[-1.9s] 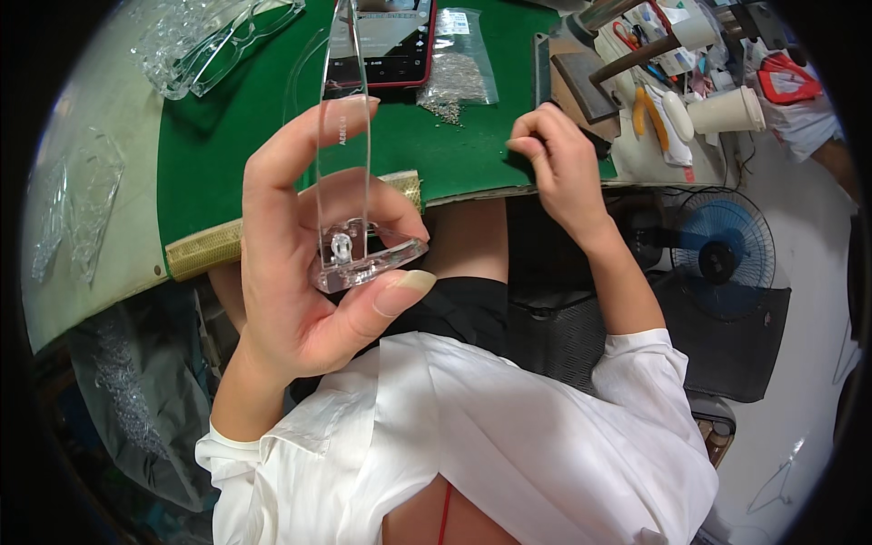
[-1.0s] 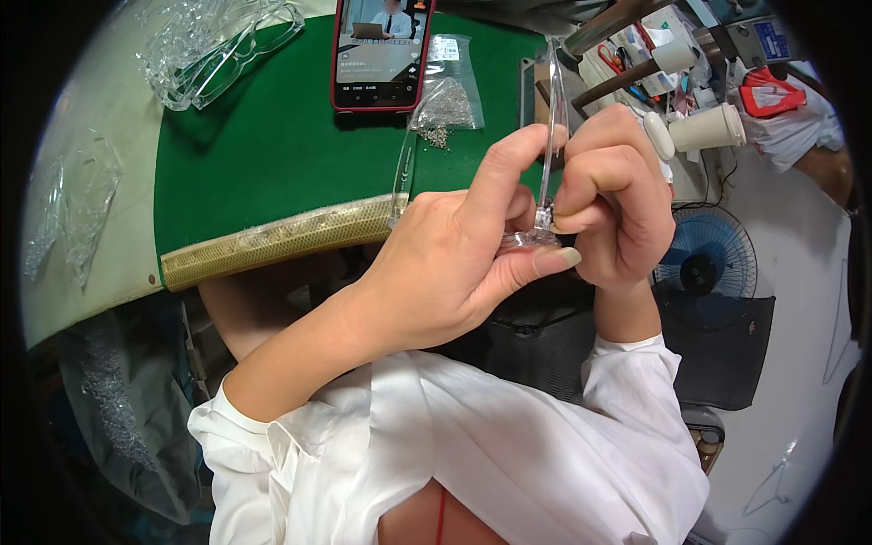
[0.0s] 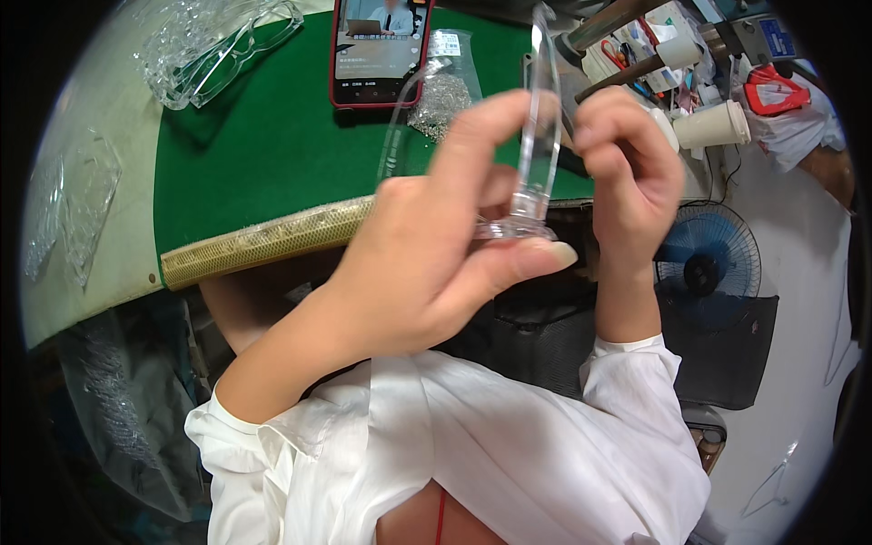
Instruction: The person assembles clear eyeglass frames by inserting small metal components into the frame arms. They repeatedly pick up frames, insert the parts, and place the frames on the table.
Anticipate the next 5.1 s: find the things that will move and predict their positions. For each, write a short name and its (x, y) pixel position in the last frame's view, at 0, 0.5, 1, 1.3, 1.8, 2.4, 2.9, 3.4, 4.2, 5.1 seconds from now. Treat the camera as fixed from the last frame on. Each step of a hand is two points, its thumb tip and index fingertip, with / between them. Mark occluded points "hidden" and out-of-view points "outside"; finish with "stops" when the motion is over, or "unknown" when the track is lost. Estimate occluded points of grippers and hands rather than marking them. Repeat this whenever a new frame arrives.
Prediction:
clear eyeglass frame: (511, 211) (354, 167) (415, 191) (512, 223) (516, 225) (522, 215) (593, 128) (658, 90) (660, 76) (84, 343)
left hand: (542, 249)/(516, 98) (388, 206)/(336, 21) (472, 248)/(413, 51) (554, 269)/(513, 129) (552, 260)/(526, 131) (558, 248)/(531, 124) (612, 172)/(589, 83) (634, 121)/(606, 112) (657, 98)/(630, 97) (74, 355)/(85, 334)
right hand: (567, 152)/(566, 140) (477, 165)/(484, 163) (466, 188)/(478, 186) (561, 199)/(553, 174) (537, 207)/(556, 185) (539, 207)/(563, 176) (610, 152)/(588, 122) (684, 89)/(667, 80) unknown

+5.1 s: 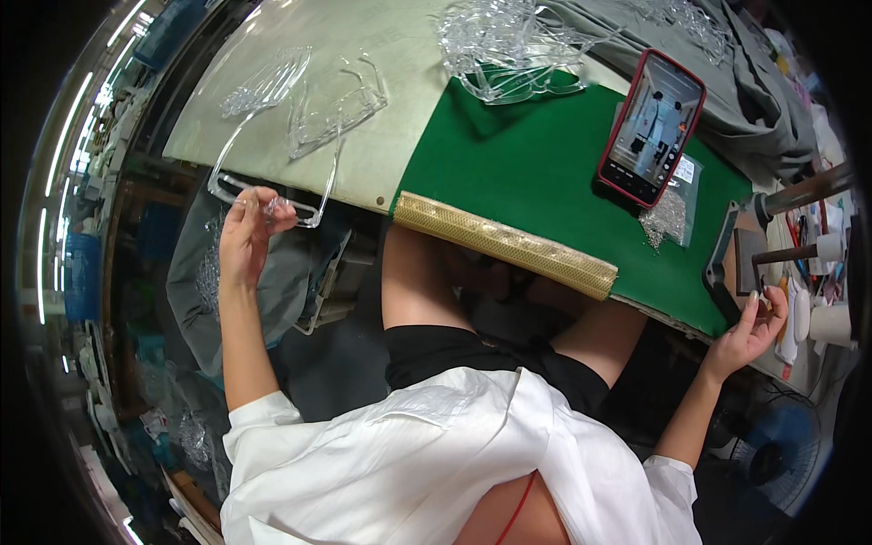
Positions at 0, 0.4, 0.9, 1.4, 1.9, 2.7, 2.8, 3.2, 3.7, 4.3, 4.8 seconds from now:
clear eyeglass frame: (272, 195) (336, 102) hidden hidden hidden hidden hidden hidden hidden hidden hidden
clear eyeglass frame: hidden hidden hidden (489, 196) (540, 245) (562, 254) (560, 255) (563, 257) (569, 261) (589, 271) (674, 324)
left hand: (255, 195)/(277, 190) (361, 113)/(371, 124) outside (435, 80)/(468, 106) (568, 278)/(559, 172) (584, 293)/(591, 183) (583, 294)/(590, 184) (584, 297)/(596, 187) (589, 303)/(602, 190) (611, 326)/(628, 197) (671, 351)/(711, 263)
right hand: (757, 298)/(769, 288) (740, 303)/(747, 298) (720, 304)/(723, 297) (669, 278)/(668, 261) (670, 283)/(666, 274) (668, 272)/(672, 271) (675, 270)/(679, 270) (659, 270)/(665, 271) (670, 262)/(676, 267) (672, 260)/(679, 262) (702, 315)/(715, 310)

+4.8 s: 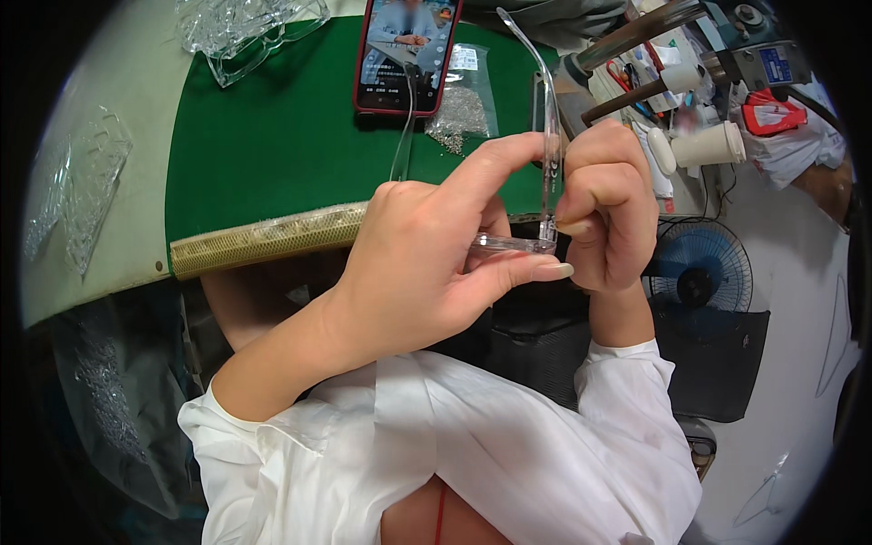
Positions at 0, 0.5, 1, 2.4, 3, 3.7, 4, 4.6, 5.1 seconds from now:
clear eyeglass frame: (515, 234) (514, 232) (508, 230) (661, 107) (671, 104) (641, 99) (415, 94) (221, 204) (232, 185)
left hand: (528, 264)/(532, 144) (526, 260)/(524, 143) (529, 264)/(524, 146) (640, 126)/(643, 117) (650, 115)/(651, 109) (646, 131)/(651, 87) (323, 152)/(380, 41) (182, 182)/(213, 86) (188, 183)/(238, 75)
right hand: (547, 211)/(563, 198) (540, 213)/(557, 193) (547, 218)/(557, 195) (708, 117)/(681, 101) (832, 166)/(828, 134) (784, 136)/(786, 119) (492, 184)/(486, 156) (489, 172)/(488, 164) (485, 167)/(485, 163)

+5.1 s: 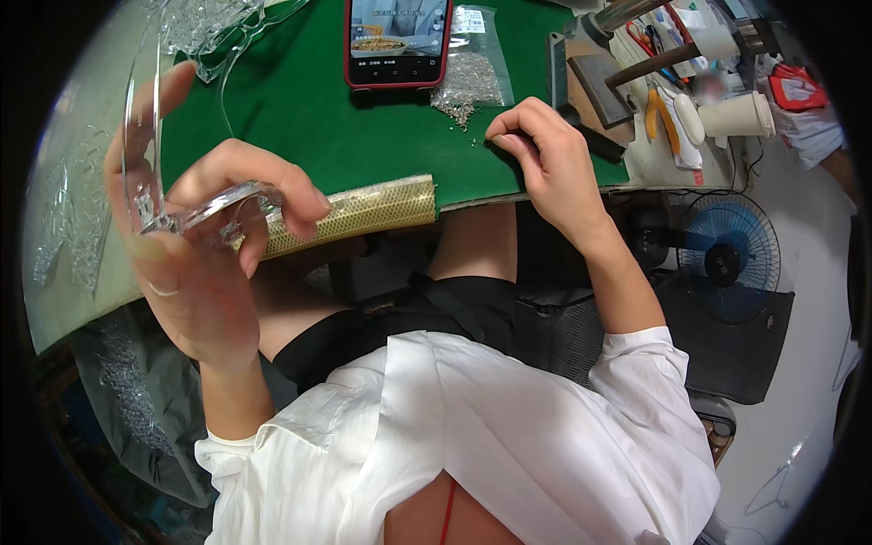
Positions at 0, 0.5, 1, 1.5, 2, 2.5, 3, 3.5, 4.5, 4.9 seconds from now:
clear eyeglass frame: (198, 207) (215, 213) (293, 254) (415, 227) (510, 220) (565, 210) (566, 216) (567, 216) (575, 204) (575, 207)
left hand: (121, 248)/(201, 77) (159, 263)/(198, 81) (294, 370)/(260, 48) (480, 301)/(388, 56) (558, 260)/(532, 104) (603, 249)/(581, 98) (609, 250)/(576, 112) (610, 250)/(574, 110) (632, 247)/(584, 117) (626, 252)/(584, 112)
right hand: (501, 139)/(500, 134) (488, 141)/(492, 129) (512, 133)/(520, 130) (490, 151)/(502, 143) (553, 125)/(557, 131) (593, 179)/(617, 163) (599, 186)/(614, 164) (600, 179)/(611, 159) (606, 187)/(622, 147) (609, 184)/(626, 146)

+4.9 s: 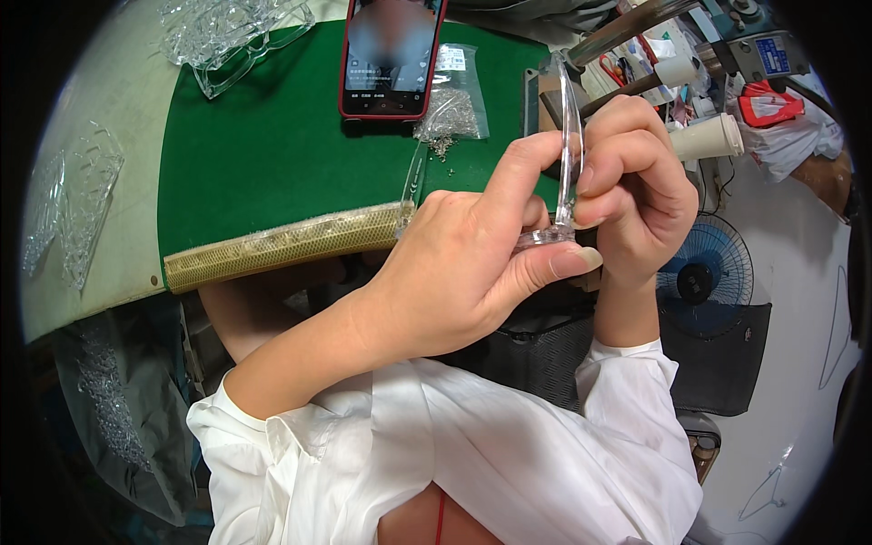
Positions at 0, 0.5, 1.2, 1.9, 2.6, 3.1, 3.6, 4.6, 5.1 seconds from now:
clear eyeglass frame: (538, 225) (537, 222) (389, 142) (524, 238) (536, 221) (604, 142) (647, 110) (649, 97) (563, 75)
black press lever with red knob: (811, 95) (811, 95) (811, 95) (811, 95) (811, 95) (811, 95) (816, 131) (815, 204) hidden
left hand: (584, 261)/(547, 142) (583, 256)/(544, 142) (385, 217)/(392, 26) (578, 278)/(542, 140) (588, 259)/(547, 118) (575, 173)/(562, 152) (618, 133)/(599, 126) (646, 110)/(620, 107) (553, 121)/(557, 110)
right hand: (565, 201)/(581, 169) (562, 196)/(589, 158) (470, 182)/(482, 175) (555, 241)/(565, 201) (559, 216)/(571, 174) (642, 146)/(637, 128) (668, 104)/(686, 99) unknown

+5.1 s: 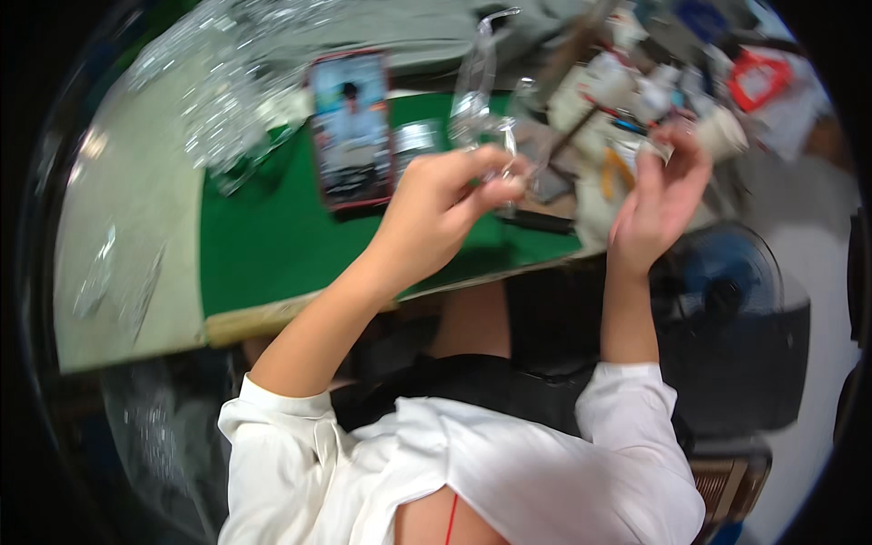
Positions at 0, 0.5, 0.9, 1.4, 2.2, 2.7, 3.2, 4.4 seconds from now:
clear eyeglass frame: (501, 136) (132, 332) (136, 295) (142, 307) hidden hidden hidden hidden
clear eyeglass frame: hidden hidden hidden hidden hidden (211, 277) (275, 307) (450, 300)
left hand: (496, 186)/(505, 172) (121, 350)/(137, 333) (131, 300)/(117, 299) (132, 328)/(126, 318) (189, 36)/(187, 51) (142, 252)/(202, 205) (313, 315)/(276, 230) (472, 330)/(461, 231)
right hand: (654, 151)/(685, 133) (547, 201)/(553, 188) (540, 223)/(541, 218) (523, 220)/(522, 216) (445, 262)/(431, 230) (467, 262)/(454, 245) (450, 251)/(453, 242) (459, 281)/(476, 264)

